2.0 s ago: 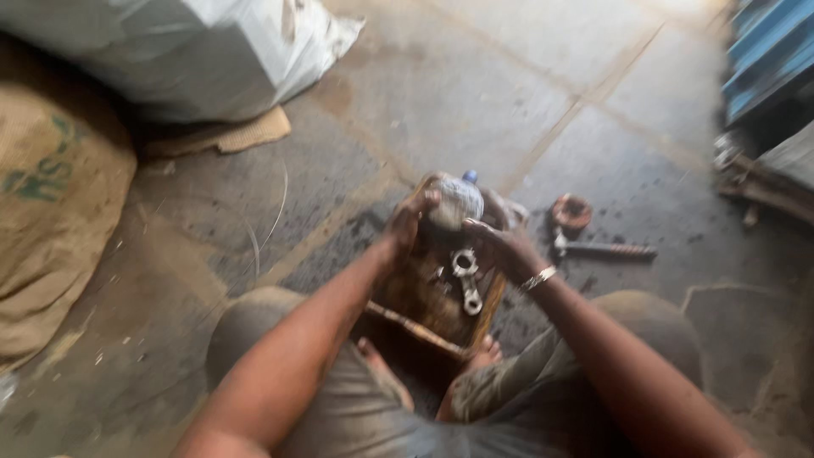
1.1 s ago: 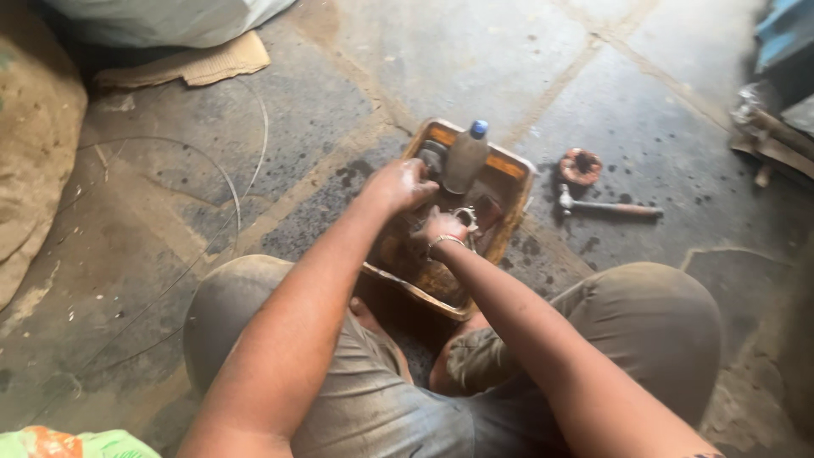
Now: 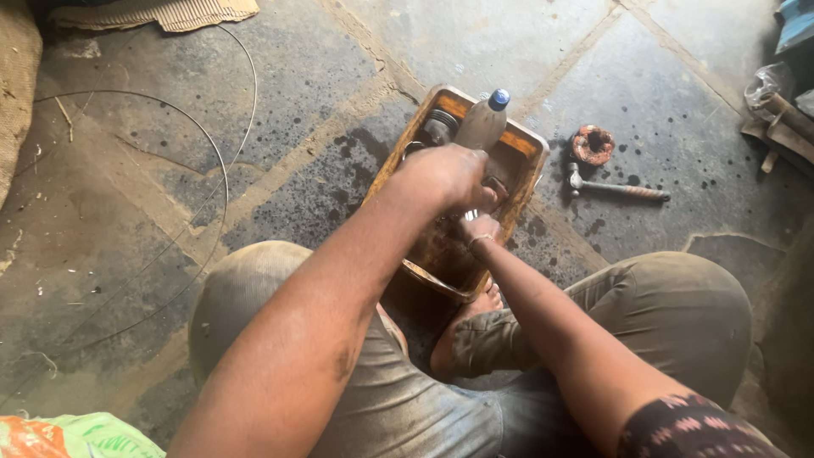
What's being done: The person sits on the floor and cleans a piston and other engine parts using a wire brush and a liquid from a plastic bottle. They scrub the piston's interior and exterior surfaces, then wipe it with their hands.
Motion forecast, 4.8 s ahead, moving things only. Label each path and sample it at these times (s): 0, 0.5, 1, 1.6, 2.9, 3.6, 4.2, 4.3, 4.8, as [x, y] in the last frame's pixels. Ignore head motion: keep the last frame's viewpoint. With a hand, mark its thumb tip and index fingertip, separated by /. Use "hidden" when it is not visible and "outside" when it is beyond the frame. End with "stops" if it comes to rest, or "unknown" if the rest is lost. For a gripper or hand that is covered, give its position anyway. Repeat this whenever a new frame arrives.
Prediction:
metal connecting rod: [472, 214] [515, 173] [535, 198] [482, 213] [472, 237] stops
left hand: [486, 204]/[464, 200] [455, 189]/[490, 153] [494, 199]/[506, 150] [483, 215]/[482, 183] [466, 201]/[464, 178] [463, 200]/[462, 174] [463, 194]/[472, 171] [466, 193]/[471, 171] [509, 200]/[513, 159]
right hand: [464, 217]/[476, 223] [554, 167]/[545, 182] [551, 218]/[537, 217] [476, 227]/[494, 226] [443, 203]/[438, 194] [439, 203]/[438, 191] [462, 197]/[462, 187] [467, 201]/[470, 192] [519, 176]/[525, 173]

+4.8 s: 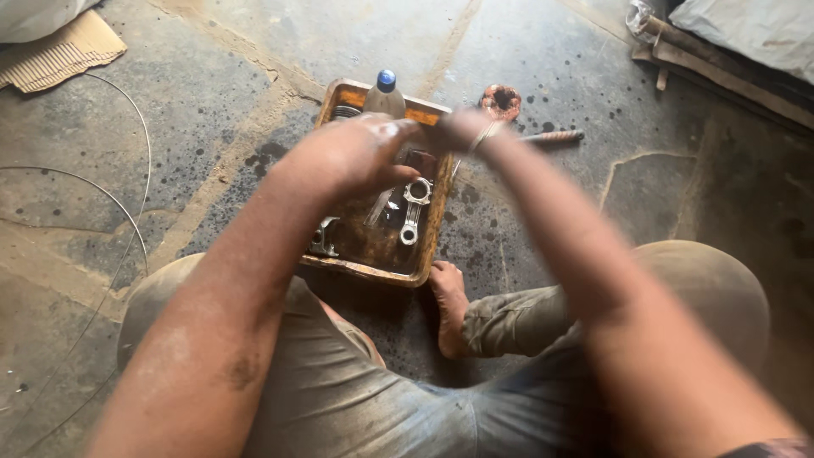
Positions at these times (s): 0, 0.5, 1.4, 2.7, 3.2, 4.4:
black oily piston: [347, 114] [347, 114] [347, 114] hidden [213, 117] [433, 130]
long flat screwdriver: hidden hidden [451, 233] [451, 233] [451, 233] [514, 77]
orange plastic tray: [379, 184] [379, 184] [339, 179] [290, 183] stops
left hand: [413, 178]/[409, 135] [293, 238]/[291, 196] [255, 269]/[244, 225] [265, 126]/[251, 85] [180, 128]/[159, 110] [355, 130]/[383, 103]
right hand: [440, 147]/[445, 142] [491, 163]/[487, 166] [405, 223]/[409, 192] [459, 175]/[449, 166] [468, 163]/[461, 159] [578, 153]/[558, 128]

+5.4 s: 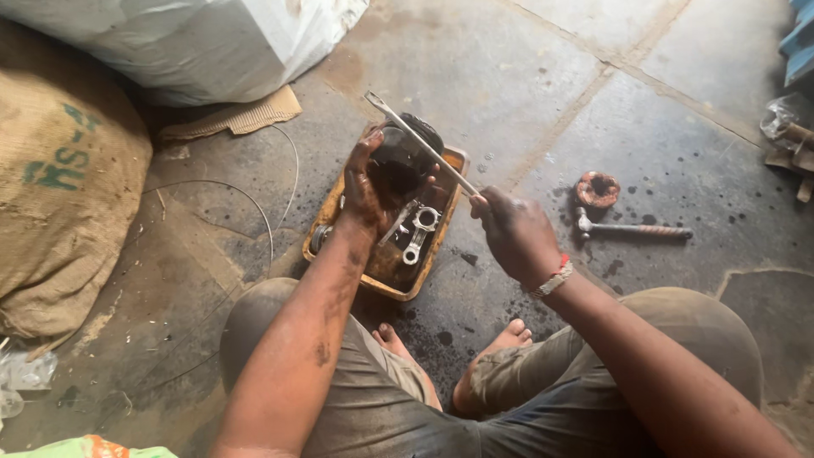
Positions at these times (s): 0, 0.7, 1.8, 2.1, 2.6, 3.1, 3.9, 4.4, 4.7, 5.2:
black oily piston: [404, 153] [404, 172] [349, 135] [337, 133] [348, 142] [358, 138] [343, 148] [334, 142] [336, 141] [328, 153]
long flat screwdriver: [439, 158] [512, 152] [421, 187] [414, 201] [419, 203] [434, 207] [399, 223] [384, 226] [387, 218] [411, 187]
left hand: [374, 140]/[398, 127] [388, 146]/[409, 128] [300, 115]/[359, 101] [284, 121]/[340, 100] [300, 127]/[347, 106] [310, 130]/[348, 105] [294, 150]/[322, 122] [282, 147]/[311, 134] [282, 150]/[308, 137] [300, 162]/[331, 135]
right hand: [476, 200]/[477, 210] [507, 183]/[508, 193] [457, 241]/[446, 220] [447, 243]/[433, 228] [448, 242]/[435, 231] [474, 241]/[455, 229] [422, 272]/[414, 251] [402, 274]/[397, 249] [410, 266]/[404, 237] [434, 244]/[426, 222]

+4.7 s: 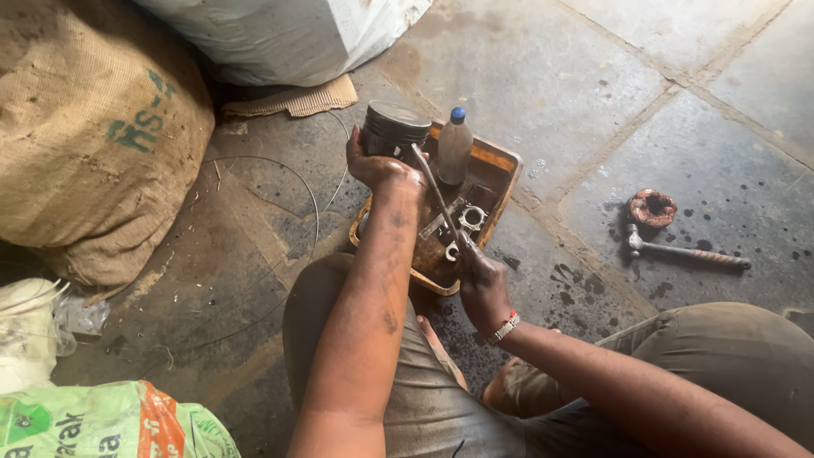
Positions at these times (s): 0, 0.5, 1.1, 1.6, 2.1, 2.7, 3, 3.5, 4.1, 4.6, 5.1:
black oily piston: [396, 134] [389, 144] [394, 136] [465, 132] [494, 183] [523, 156] [523, 163] [507, 152] [519, 184] [491, 179] [447, 133]
long flat screwdriver: [443, 210] [469, 182] [455, 193] [508, 184] [500, 185] [514, 140] [503, 157] [501, 157] [519, 183] [487, 177] [490, 179]
left hand: [350, 136]/[373, 126] [366, 148]/[397, 125] [357, 139]/[395, 117] [458, 124]/[444, 104] [454, 114]/[449, 102] [398, 87]/[458, 96] [375, 82]/[422, 93] [360, 92]/[398, 97] [380, 85]/[406, 97] [489, 155]/[485, 172] [432, 115]/[448, 112]
right hand: [459, 259]/[456, 230] [485, 240]/[479, 217] [489, 251]/[475, 226] [532, 211]/[523, 195] [527, 221]/[529, 219] [549, 196]/[536, 205] [535, 207]/[532, 217] [529, 205]/[522, 214] [537, 210]/[533, 223] [512, 221]/[505, 229] [521, 217]/[519, 233]

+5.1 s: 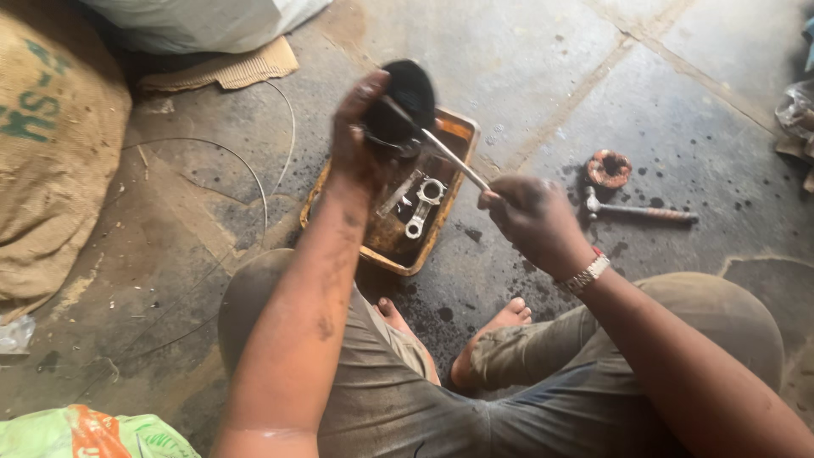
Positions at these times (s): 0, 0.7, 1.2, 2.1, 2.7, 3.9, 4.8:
black oily piston: [399, 107] [347, 94] [395, 106] [402, 123] [406, 126] [447, 140] [378, 109]
long flat screwdriver: [450, 155] [441, 170] [435, 168] [437, 184] [440, 179] [505, 92] [448, 135]
left hand: [380, 87]/[400, 82] [335, 78]/[321, 46] [391, 91]/[374, 70] [389, 103]/[377, 84] [393, 106]/[380, 98] [413, 101]/[455, 111] [367, 80]/[349, 88]
right hand: [485, 196]/[483, 212] [494, 218]/[485, 203] [462, 210]/[462, 227] [461, 221]/[451, 233] [461, 217]/[451, 232] [482, 194]/[494, 144] [482, 196]/[471, 153]

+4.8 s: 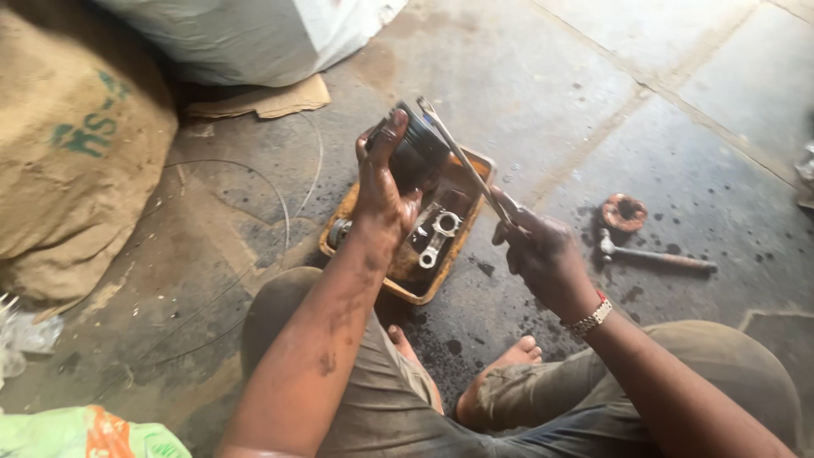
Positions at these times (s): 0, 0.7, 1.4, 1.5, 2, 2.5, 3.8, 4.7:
black oily piston: [410, 148] [363, 134] [365, 130] [363, 131] [360, 140] [367, 140] [332, 115] [381, 138]
long flat screwdriver: [473, 174] [451, 194] [460, 197] [459, 199] [460, 199] [462, 200] [465, 197] [498, 159]
left hand: [402, 123]/[384, 127] [313, 114]/[372, 102] [317, 113]/[360, 97] [311, 115]/[356, 100] [306, 132]/[349, 112] [316, 133]/[368, 117] [273, 113]/[305, 81] [320, 116]/[413, 103]
right hand: [504, 233]/[495, 192] [493, 256]/[482, 249] [504, 254]/[498, 266] [502, 257]/[497, 266] [502, 268]/[501, 259] [505, 266]/[499, 263] [514, 246]/[507, 252] [538, 220]/[533, 187]

